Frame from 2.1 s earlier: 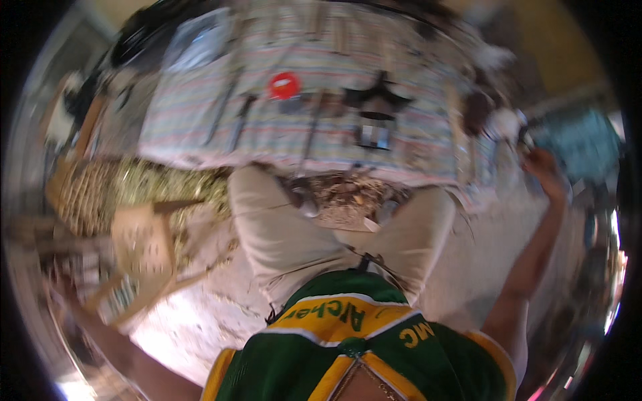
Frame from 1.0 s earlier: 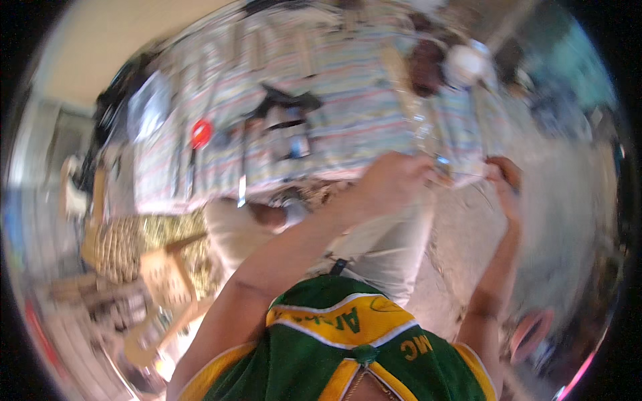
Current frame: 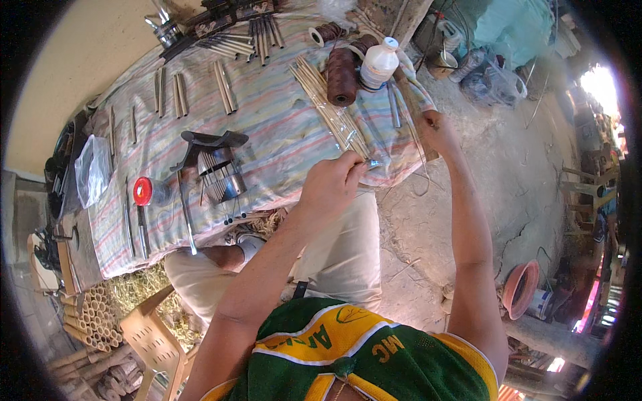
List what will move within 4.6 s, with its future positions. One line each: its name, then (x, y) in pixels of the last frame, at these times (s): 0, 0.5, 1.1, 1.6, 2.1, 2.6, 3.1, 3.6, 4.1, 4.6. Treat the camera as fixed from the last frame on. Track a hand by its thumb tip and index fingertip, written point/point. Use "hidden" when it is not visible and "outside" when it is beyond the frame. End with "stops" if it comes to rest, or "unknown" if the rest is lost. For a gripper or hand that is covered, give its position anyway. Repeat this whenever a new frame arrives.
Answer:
flat wooden slat: (416, 112) (401, 131) (295, 151) (289, 152) (281, 149) stops
metal-handled knife: (128, 219) (128, 219) (128, 219) (128, 219) (128, 219) (128, 210) (127, 202) (114, 233) (296, 170) (304, 136)
thin brown string: (421, 180) (324, 208) (246, 111) hidden hidden hidden hidden hidden hidden hidden
left hand: (364, 168)/(360, 162) (268, 133)/(262, 128) (216, 92)/(212, 89) (217, 87)/(211, 83) (212, 90)/(201, 88) (130, 116)/(125, 111) (129, 221)/(124, 216) (126, 246)/(123, 239) (292, 196)/(291, 203) (306, 163)/(299, 161)
right hand: (420, 119)/(420, 117) (403, 172)/(396, 165) (320, 162)/(319, 159) (322, 155)/(321, 151) (314, 158)/(316, 160) (315, 157)/(316, 160) (317, 157)/(321, 159) (315, 160)/(319, 165) (313, 161)/(318, 164) (323, 163)/(316, 160)

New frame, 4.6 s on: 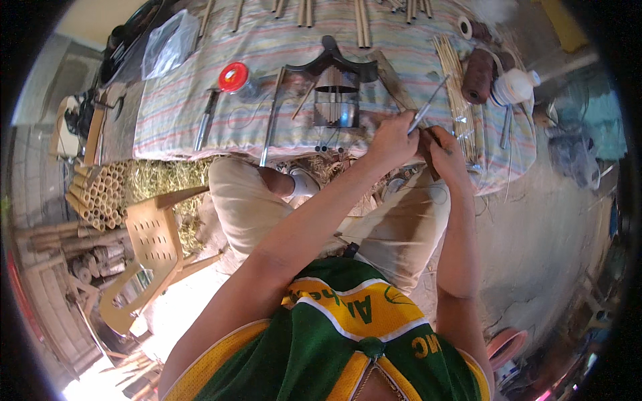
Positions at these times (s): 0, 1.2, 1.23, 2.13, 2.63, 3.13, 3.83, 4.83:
metal-handled knife: (425, 107) (428, 104) (427, 105) (407, 147) (408, 136) (409, 142) stops
left hand: (417, 132)/(410, 127) (422, 131)/(412, 129) (422, 131)/(412, 128) (402, 163)/(390, 162) (404, 147)/(395, 151) (400, 159)/(390, 167) (402, 159)/(390, 165) (401, 165)/(389, 165)

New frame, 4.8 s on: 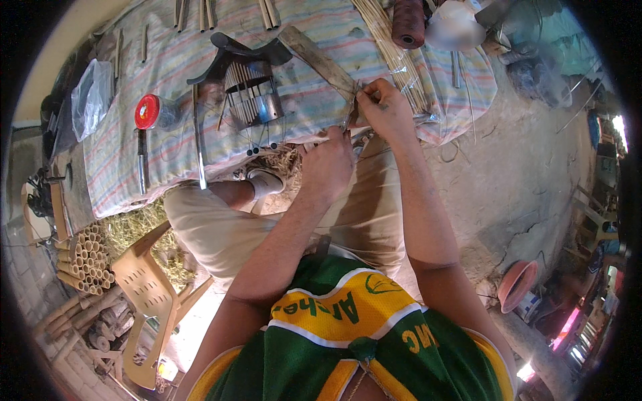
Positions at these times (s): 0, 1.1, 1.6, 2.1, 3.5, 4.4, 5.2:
flat wooden slat: (327, 69) (339, 80) stops
metal-handled knife: (350, 114) (326, 124) (182, 184) (119, 170) (114, 183) stops
wind chime with dark pagoda roof: (248, 81) (248, 81) (248, 81) (248, 81) (248, 81) (243, 81) (161, 5)
long shiny metal tube: (198, 136) (198, 136) (198, 136) (198, 136) (198, 154) (222, 169) (151, 184)
thin brown string: hidden hidden hidden hidden (227, 145) (210, 190) (130, 182)
left hand: (348, 138)/(335, 141) (320, 154)/(313, 158) (188, 200)/(187, 191) (130, 185)/(125, 184) (163, 144)/(168, 141) (198, 210)/(195, 201) (100, 214)/(111, 207)
right hand: (361, 95)/(368, 93) (444, 48)/(445, 50) (469, 18)/(474, 17) (412, 72)/(412, 66) (284, 133)/(303, 101) (242, 90)/(260, 88) (174, 39)/outside

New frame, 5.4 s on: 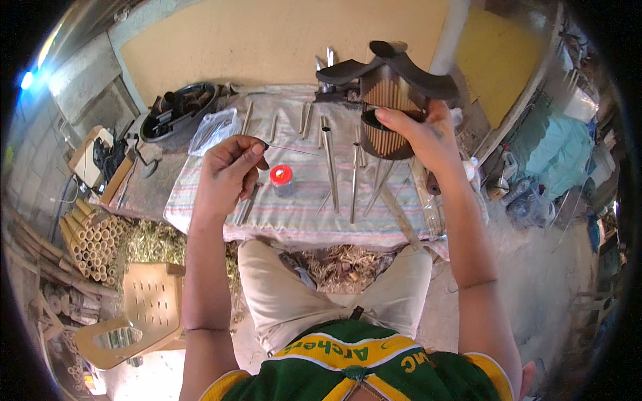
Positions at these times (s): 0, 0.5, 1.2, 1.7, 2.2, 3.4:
wind chime with dark pagoda roof: (389, 100) (425, 2) outside outside outside outside
long shiny metal tube: (330, 167) (360, 66) (376, 62) (369, 74) (381, 75) (382, 74)
thin brown string: (295, 150) (285, 46) (305, 17) (308, 18) (314, 15) (323, 5)
left hand: (257, 148)/(262, 152) (220, 56)/(217, 54) outside outside outside outside
right hand: (381, 112)/(395, 85) (424, 11)/outside outside outside outside outside

